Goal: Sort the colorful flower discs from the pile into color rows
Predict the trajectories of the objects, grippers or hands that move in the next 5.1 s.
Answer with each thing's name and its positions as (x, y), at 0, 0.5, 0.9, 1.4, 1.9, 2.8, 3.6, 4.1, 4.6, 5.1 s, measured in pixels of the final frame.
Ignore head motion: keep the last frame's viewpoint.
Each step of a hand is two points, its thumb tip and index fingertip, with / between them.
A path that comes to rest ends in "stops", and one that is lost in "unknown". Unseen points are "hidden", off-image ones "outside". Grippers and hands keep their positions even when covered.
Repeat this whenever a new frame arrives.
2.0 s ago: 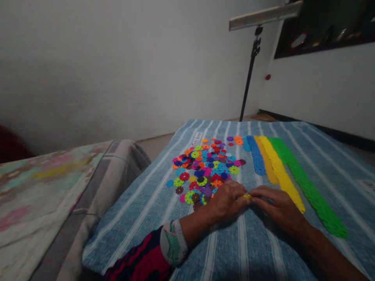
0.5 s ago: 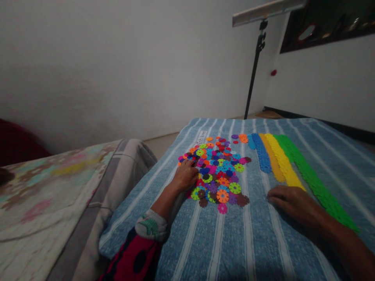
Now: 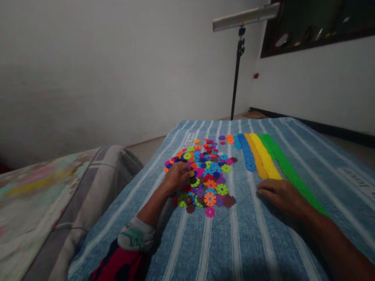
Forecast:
amber flower disc: (191, 169) (253, 174) (264, 172) (263, 175) (263, 175) (263, 175) (263, 175) (263, 175) hidden hidden
amber flower disc: hidden hidden hidden hidden hidden hidden (192, 184) (210, 168) (261, 171) (262, 173)
left hand: (190, 174)/(190, 176) (247, 172)/(250, 176) (258, 172)/(260, 174) (224, 162)/(227, 164) unknown
right hand: (258, 192)/(257, 199) (255, 207)/(257, 215) (254, 206)/(256, 213) (256, 208)/(256, 215) (255, 208)/(257, 216) (252, 207)/(257, 216) (252, 207)/(256, 216) (252, 205)/(254, 214) (250, 203)/(252, 211) (249, 202)/(251, 209)

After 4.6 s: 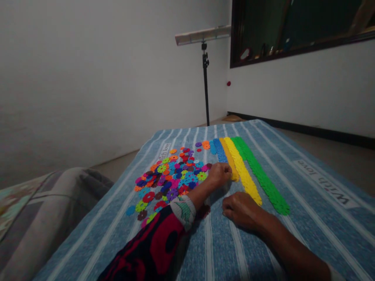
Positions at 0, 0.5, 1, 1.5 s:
amber flower disc: (234, 176) (236, 178) (236, 181) (237, 183)
left hand: (228, 175)/(231, 177) (230, 177)/(232, 177) (231, 184)/(234, 184) (202, 182)/(201, 185)

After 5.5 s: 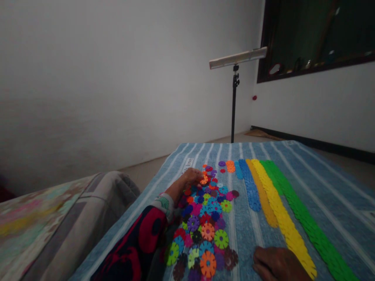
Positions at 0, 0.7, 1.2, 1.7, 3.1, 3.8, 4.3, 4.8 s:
orange flower disc: (204, 180) (233, 190) (233, 178) (232, 169) stops
left hand: (205, 177)/(204, 178) (234, 186)/(230, 187) unknown
right hand: (259, 267)/(260, 274) (256, 259)/(259, 268) (253, 266)/(255, 266) (254, 264)/(255, 266) (277, 222)/(275, 229) (272, 222)/(273, 230) (250, 252)/(254, 261) (250, 246)/(252, 255)

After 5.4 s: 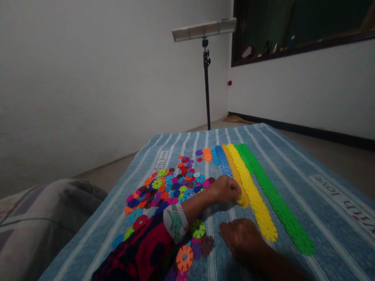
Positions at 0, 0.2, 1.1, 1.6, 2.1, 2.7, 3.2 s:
amber flower disc: (241, 201) (245, 203) (246, 208) stops
orange flower disc: hidden hidden hidden hidden hidden (160, 177) (206, 160)
left hand: (236, 197)/(239, 198) (241, 201)/(246, 202) (165, 191)/(166, 191) (169, 201)/(169, 205) (163, 190)/(163, 187) (161, 178)/(161, 176) (201, 163)/(204, 160)

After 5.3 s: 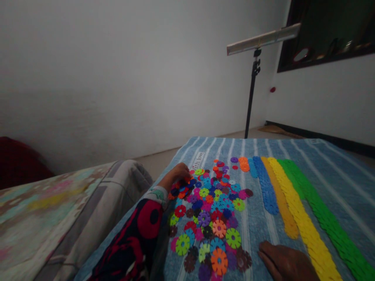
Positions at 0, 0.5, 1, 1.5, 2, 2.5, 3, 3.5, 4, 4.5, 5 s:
orange flower disc: hidden (188, 179) (195, 169) (242, 164) (243, 166) (247, 171) stops
left hand: (189, 178)/(188, 177) (189, 180)/(185, 177) (197, 168)/(192, 168) (238, 165)/(238, 162) (238, 166)/(240, 163) (242, 172)/(241, 168) (233, 176)/(232, 172) (176, 189)/(176, 188) (182, 189)/(180, 186) (171, 197)/(164, 198) (175, 200)/(171, 199)
right hand: (263, 254)/(264, 261) (263, 253)/(264, 261) (261, 251)/(265, 260) (260, 248)/(263, 256) (261, 247)/(262, 254) (261, 246)/(263, 256) (263, 253)/(263, 260) stops

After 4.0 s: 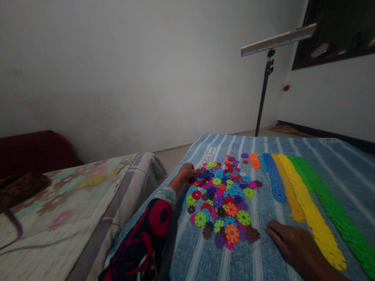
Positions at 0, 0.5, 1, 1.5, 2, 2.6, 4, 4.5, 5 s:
orange flower disc: (189, 183) (187, 182) (191, 183) (196, 180) (197, 177) (200, 176) (255, 164) stops
left hand: (196, 177)/(194, 174) (187, 182)/(182, 182) (190, 186)/(187, 184) (197, 182)/(193, 180) (196, 179)/(196, 178) (198, 175)/(201, 175) (251, 168)/(251, 165) (253, 168)/(251, 165) (228, 169)/(226, 168)

